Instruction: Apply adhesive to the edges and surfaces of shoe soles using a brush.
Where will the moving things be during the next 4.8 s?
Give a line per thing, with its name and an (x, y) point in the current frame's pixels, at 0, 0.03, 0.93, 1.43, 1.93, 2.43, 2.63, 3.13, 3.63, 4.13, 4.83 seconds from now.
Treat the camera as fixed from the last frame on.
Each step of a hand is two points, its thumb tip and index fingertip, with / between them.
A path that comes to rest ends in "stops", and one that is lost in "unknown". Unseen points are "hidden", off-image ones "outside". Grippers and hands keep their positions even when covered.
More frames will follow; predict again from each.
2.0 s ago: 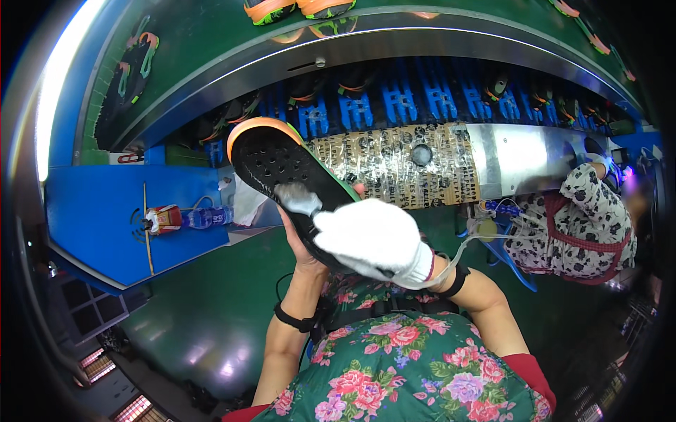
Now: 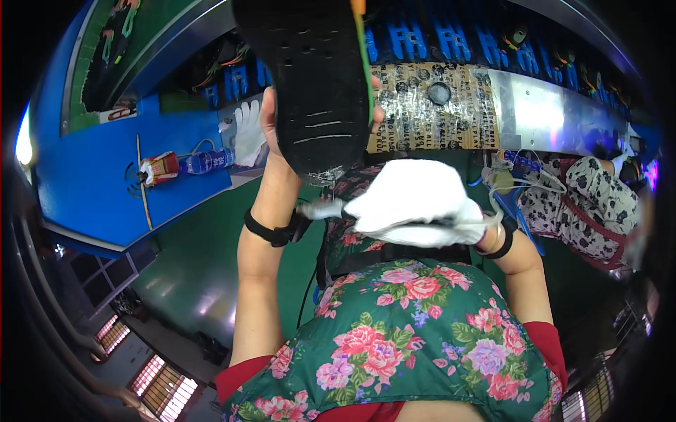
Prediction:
glue brush with feed tube: (380, 215) (379, 215) (392, 135) (417, 127) (434, 133) (432, 127) (434, 130) (452, 143) (443, 139) (466, 149) (482, 145)
black sole with orange heel: (315, 79) (320, 82) (345, 110) hidden hidden hidden hidden hidden hidden hidden hidden
black sole with orange heel: outside outside outside outside outside (199, 39) outside hidden hidden hidden hidden
left hand: (252, 87)/(354, 57) (255, 87)/(359, 60) (296, 119)/(353, 103) (124, 75)/(161, 26) outside (261, 93)/(219, 104) outside outside outside outside unknown
right hand: (376, 226)/(359, 213) (376, 232)/(362, 221) (390, 149)/(388, 139) (423, 131)/(421, 117) (437, 136)/(436, 123) (443, 129)/(440, 115) (444, 132)/(440, 119) (458, 145)/(455, 131) (448, 140)/(443, 126) (467, 150)/(462, 136) (484, 146)/(483, 137)

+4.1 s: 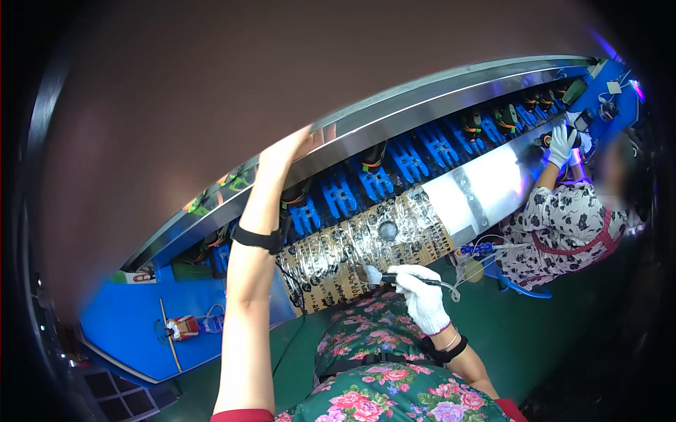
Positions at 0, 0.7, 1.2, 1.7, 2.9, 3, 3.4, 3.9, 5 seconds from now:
glue brush with feed tube: (401, 279) (420, 265) (428, 270) (432, 268) (399, 266) (400, 263) (400, 249) (363, 263) (340, 284)
black sole with orange heel: hidden hidden hidden hidden hidden hidden (214, 197) (336, 281) (349, 290)
left hand: (326, 109)/(305, 84) (383, 38)/(366, 14) (426, 28)/(388, 25) (483, 44)/(456, 24) (311, 92)/(300, 83) (304, 87)/(296, 84) (219, 239)/(195, 220) (332, 298)/(354, 277) (300, 290)/(348, 269)
right hand: (402, 279)/(396, 269) (422, 266)/(419, 258) (428, 270)/(426, 263) (432, 268)/(432, 260) (402, 264)/(399, 256) (407, 261)/(402, 252) (410, 247)/(407, 238) (375, 260)/(365, 246) (348, 303)/(333, 295)

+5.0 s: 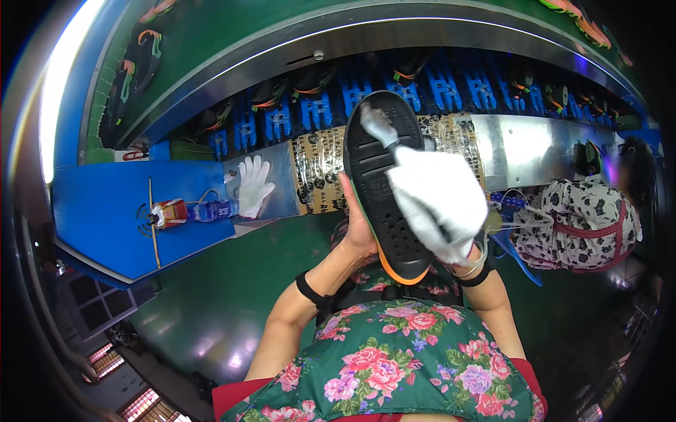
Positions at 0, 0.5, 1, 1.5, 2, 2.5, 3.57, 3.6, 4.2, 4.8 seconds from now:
glue brush with feed tube: (407, 164) (388, 203) (392, 188) (400, 192) (394, 201) (396, 210) (417, 202) (417, 197) (422, 201) (429, 220)
black sole with orange heel: (389, 188) (366, 180) (353, 165) (348, 146) (328, 128) (333, 123) (307, 117) (306, 116) (317, 115) (347, 114)
left hand: (328, 177)/(396, 162) (320, 179)/(389, 168) (322, 171)/(382, 164) (313, 152)/(386, 155) (271, 145)/(365, 129) (280, 142)/(372, 124) (294, 126)/(342, 108) (295, 126)/(343, 108) (274, 149)/(350, 102) (296, 133)/(380, 115)
right hand: (406, 193)/(398, 174) (395, 221)/(382, 202) (390, 217)/(376, 201) (392, 211)/(390, 190) (394, 215)/(389, 197) (395, 219)/(394, 213) (410, 206)/(412, 197) (411, 205)/(414, 196) (414, 209)/(418, 196) (425, 221)/(428, 211)

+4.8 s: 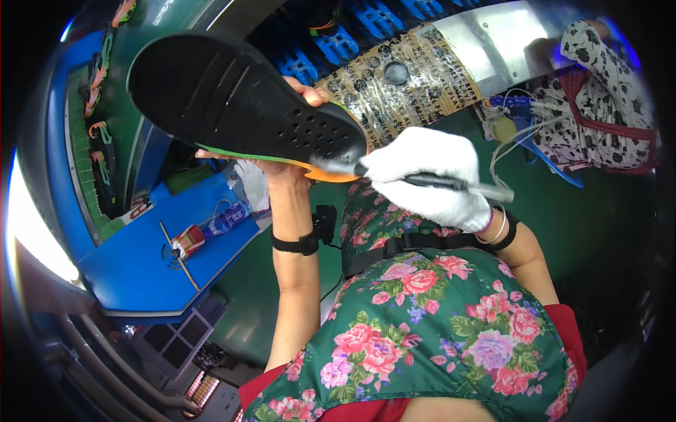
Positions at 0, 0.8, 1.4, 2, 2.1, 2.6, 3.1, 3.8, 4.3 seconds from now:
glue brush with feed tube: (391, 174) (375, 188) (389, 130) (377, 151) (369, 145) (327, 130) (323, 158) (343, 190) (348, 208)
black sole with orange heel: (248, 108) (337, 104) (324, 127) (314, 134) (312, 134) (321, 131) (285, 117) (243, 125) (247, 122)
left hand: (212, 154)/(284, 86) (258, 90)/(351, 85) (304, 128)/(336, 106) (276, 178)/(323, 114) (272, 167)/(320, 107) (296, 148)/(344, 113) (265, 147)/(321, 90) (228, 145)/(272, 83) (220, 151)/(265, 86)
right hand: (388, 176)/(385, 166) (384, 209)/(359, 205) (373, 140)/(361, 125) (370, 164)/(360, 151) (367, 161)/(351, 143) (344, 157)/(311, 132) (337, 173)/(311, 166) (337, 209)/(321, 196) (348, 216)/(337, 209)

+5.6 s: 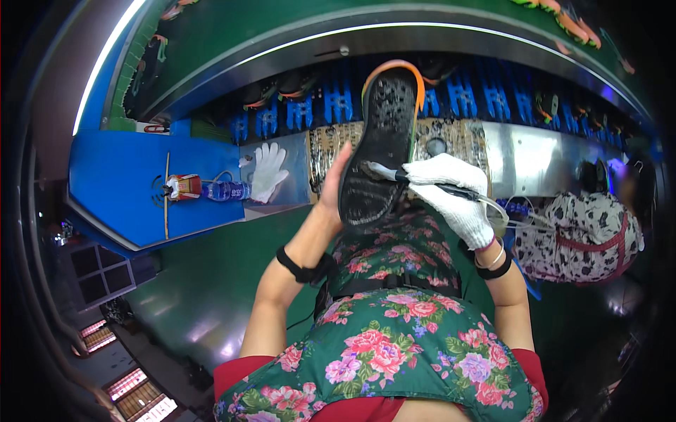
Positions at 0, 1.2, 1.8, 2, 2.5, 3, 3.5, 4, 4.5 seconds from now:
glue brush with feed tube: (420, 180) (454, 168) (462, 164) (475, 164) (453, 157) (424, 153) (424, 141) (392, 184) (402, 169)
black sole with orange heel: hidden outside outside (327, 50) (403, 163) (387, 170) (399, 177) (380, 166) (359, 157)
left hand: (339, 139)/(388, 140) outside outside/(349, 6) (319, 84)/(308, 76) (397, 188)/(425, 173) (334, 160)/(400, 156) (346, 162)/(419, 156) (339, 158)/(396, 152) (327, 161)/(383, 153)
right hand: (415, 189)/(411, 175) (471, 174)/(466, 161) (479, 166)/(475, 156) (488, 164)/(484, 155) (465, 166)/(467, 142) (422, 164)/(423, 153) (419, 173)/(416, 150) (398, 205)/(389, 188) (398, 197)/(393, 177)

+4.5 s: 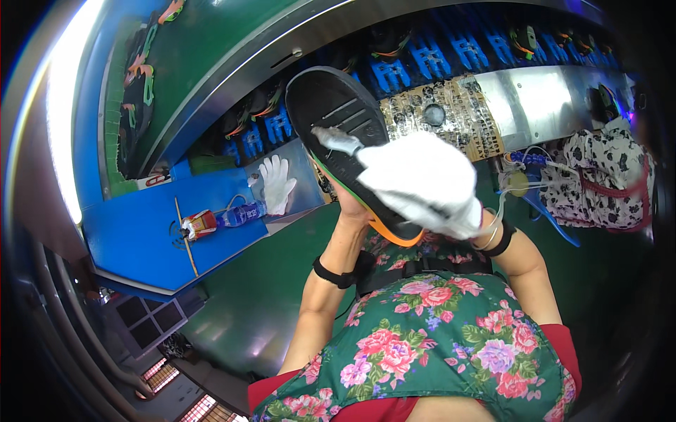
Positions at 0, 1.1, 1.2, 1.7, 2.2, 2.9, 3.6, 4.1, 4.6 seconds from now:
glue brush with feed tube: (380, 164) (399, 185) (394, 192) (411, 177) (414, 180) (406, 191) (436, 182) (428, 218) (419, 219)
black sole with orange heel: (349, 153) (312, 128) (309, 124) (298, 123) (290, 118) (314, 107) (349, 101) (394, 128) (398, 143)
left hand: (318, 166)/(372, 141) (271, 156)/(348, 118) (270, 155)/(346, 117) (269, 156)/(336, 110) (257, 157)/(331, 108) (270, 164)/(352, 98) (270, 126)/(384, 98) (328, 107)/(402, 116) (354, 100)/(405, 122)
right hand: (385, 193)/(370, 176) (399, 203)/(389, 185) (393, 210)/(378, 200) (406, 185)/(405, 175) (410, 192)/(410, 181) (405, 201)/(407, 194) (431, 198)/(430, 185) (430, 235)/(416, 224) (423, 232)/(409, 232)

